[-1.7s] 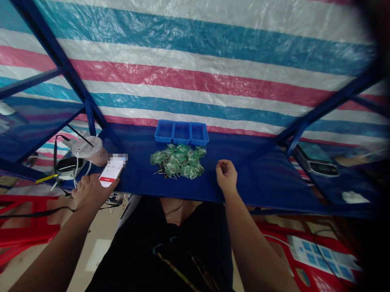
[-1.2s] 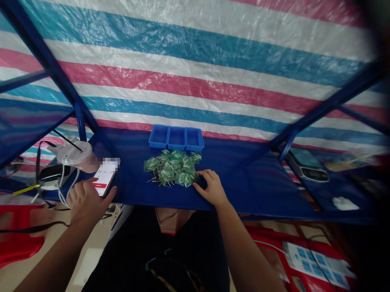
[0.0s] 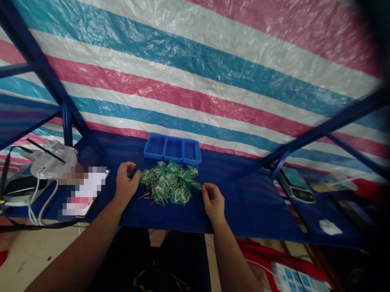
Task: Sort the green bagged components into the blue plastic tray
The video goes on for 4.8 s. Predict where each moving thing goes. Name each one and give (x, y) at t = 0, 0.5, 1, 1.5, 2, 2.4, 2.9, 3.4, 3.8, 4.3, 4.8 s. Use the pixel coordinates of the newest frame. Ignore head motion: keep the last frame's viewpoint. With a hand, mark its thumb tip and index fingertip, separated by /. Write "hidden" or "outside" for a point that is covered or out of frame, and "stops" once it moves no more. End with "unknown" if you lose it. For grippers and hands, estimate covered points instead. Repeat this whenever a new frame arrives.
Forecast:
green bagged component: (196, 185) (200, 153) (192, 154) (192, 154) (192, 154) hidden hidden hidden hidden hidden hidden
green bagged component: hidden hidden (193, 170) (194, 170) (206, 156) (191, 154) (190, 154) (191, 149) (189, 154) stops
green bagged component: (146, 177) (146, 177) (146, 177) (146, 177) (141, 179) (141, 180) (142, 174) (142, 169) (148, 173) (140, 180) (137, 178)
green bagged component: hidden hidden hidden hidden hidden hidden hidden hidden hidden (182, 174) (201, 143)
left hand: (139, 170)/(136, 166) (128, 150)/(123, 151) (144, 170)/(144, 167) (145, 176)/(143, 171) (146, 177)/(141, 170) (148, 178)/(142, 173) (145, 175)/(142, 170) (145, 172)/(140, 169) (149, 176)/(147, 172) (149, 177)/(148, 172) (142, 175)/(140, 172)
right hand: (204, 188)/(204, 184) (206, 157)/(208, 155) (198, 175)/(200, 170) (196, 173)/(199, 171) (212, 158)/(212, 156) (193, 158)/(196, 152) (193, 158)/(194, 154) (191, 150)/(191, 146) (169, 164)/(168, 155) (178, 170)/(175, 169) (201, 149)/(201, 145)

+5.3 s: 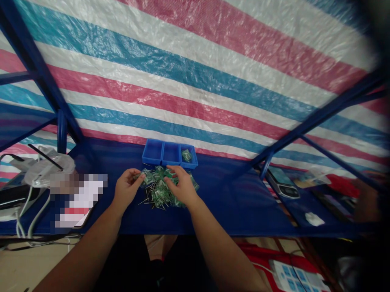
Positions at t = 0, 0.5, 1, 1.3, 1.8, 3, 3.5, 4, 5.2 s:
green bagged component: hidden hidden (183, 172) (183, 173) (188, 154) (186, 156) hidden hidden hidden
green bagged component: hidden hidden hidden hidden hidden (195, 150) (187, 156) stops
left hand: (145, 175)/(140, 173) (142, 175)/(141, 175) (145, 179)/(146, 178) (146, 179)/(146, 179) stops
right hand: (167, 178)/(166, 167) (187, 162)/(186, 157) (183, 168)/(183, 163) (182, 175)/(181, 168) (188, 156)/(188, 152) (195, 149)/(196, 147) (185, 162)/(185, 159) (185, 164)/(185, 164) (188, 177)/(188, 174)

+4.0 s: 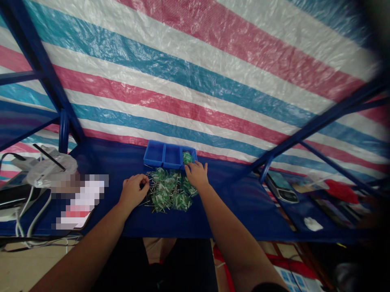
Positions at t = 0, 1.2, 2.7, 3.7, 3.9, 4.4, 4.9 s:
green bagged component: hidden (161, 200) (153, 225) (194, 159) (189, 159) stops
left hand: (147, 183)/(149, 182) (148, 184)/(149, 183) (147, 183)/(148, 183) (146, 182)/(147, 182) (147, 182)/(147, 182) (146, 182)/(147, 181) (161, 215)/(167, 200)
right hand: (186, 166)/(186, 167) (189, 180)/(189, 177) (153, 240)/(150, 225) (193, 158)/(194, 156) (172, 196)/(170, 196) (163, 215)/(160, 215) (189, 206)/(188, 197)

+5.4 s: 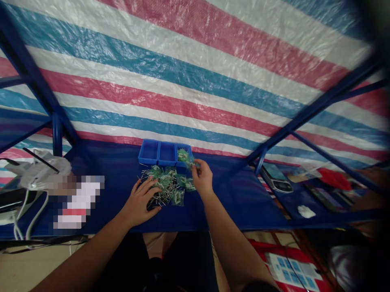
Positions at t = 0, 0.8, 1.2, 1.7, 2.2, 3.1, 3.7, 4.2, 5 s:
green bagged component: (188, 161) (183, 154) (182, 153) (183, 155) hidden hidden hidden hidden hidden
green bagged component: (191, 185) (191, 185) (191, 185) (191, 183) (186, 154) (183, 154) hidden hidden hidden
green bagged component: (182, 181) (182, 181) (182, 181) (182, 181) (182, 181) (182, 183) (187, 156) (182, 154) (182, 156)
right hand: (194, 166)/(194, 161) (182, 155)/(181, 154) (184, 153)/(185, 151) (193, 185)/(190, 180) (191, 153)/(192, 149) (185, 189)/(178, 178) (191, 155)/(190, 152) (183, 156)/(182, 155) (182, 197)/(182, 190)

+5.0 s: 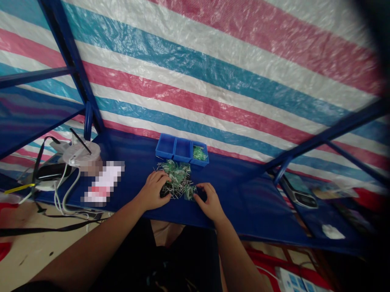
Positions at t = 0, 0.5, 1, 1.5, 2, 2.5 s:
green bagged component: (190, 192) (190, 192) (193, 188) (205, 162) (200, 154) (200, 153)
left hand: (169, 194)/(172, 181) (168, 194)/(172, 181) (168, 193)/(171, 181) (168, 193)/(172, 180) (168, 193)/(171, 180) (143, 181)/(141, 171)
right hand: (196, 193)/(196, 187) (196, 197)/(195, 195) (194, 191)/(196, 187) (209, 165)/(211, 163) (204, 160)/(202, 159) (210, 177)/(210, 173)

